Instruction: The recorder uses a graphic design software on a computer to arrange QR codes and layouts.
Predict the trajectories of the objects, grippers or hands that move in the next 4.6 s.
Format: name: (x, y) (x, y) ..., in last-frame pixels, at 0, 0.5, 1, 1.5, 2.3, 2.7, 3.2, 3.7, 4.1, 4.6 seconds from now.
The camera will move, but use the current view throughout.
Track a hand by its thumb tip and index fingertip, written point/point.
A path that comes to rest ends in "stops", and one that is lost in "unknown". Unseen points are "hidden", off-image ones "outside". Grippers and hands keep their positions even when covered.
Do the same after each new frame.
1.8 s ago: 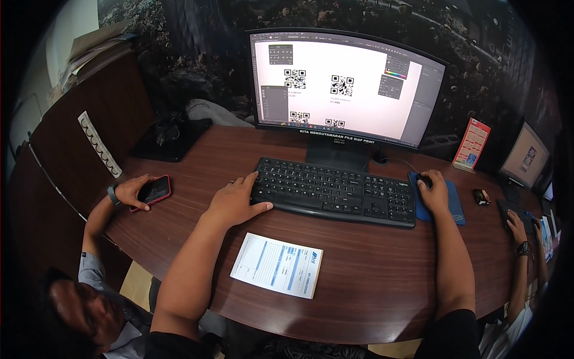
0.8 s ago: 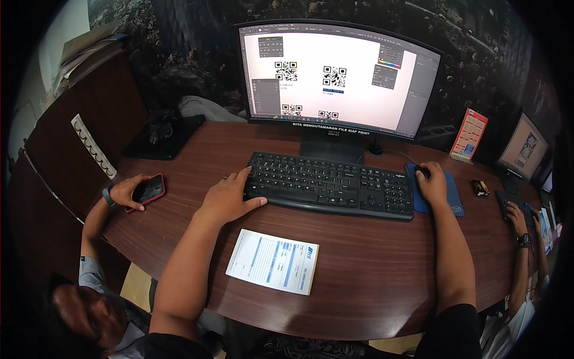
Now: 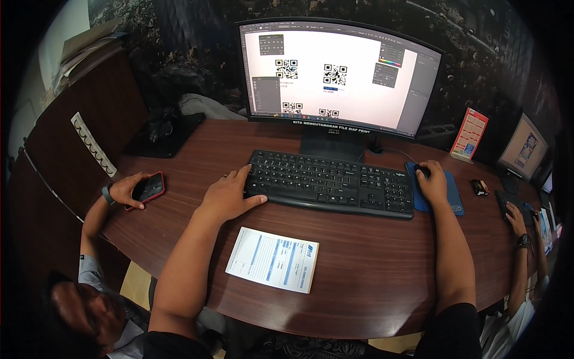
left hand: (264, 200)/(246, 166) (264, 201)/(246, 167) (265, 200)/(245, 167) (266, 199)/(247, 167) (264, 200)/(245, 168) (265, 200)/(245, 168) (245, 186)/(239, 161) (242, 186)/(239, 158) (255, 191)/(242, 161) (260, 196)/(243, 162)

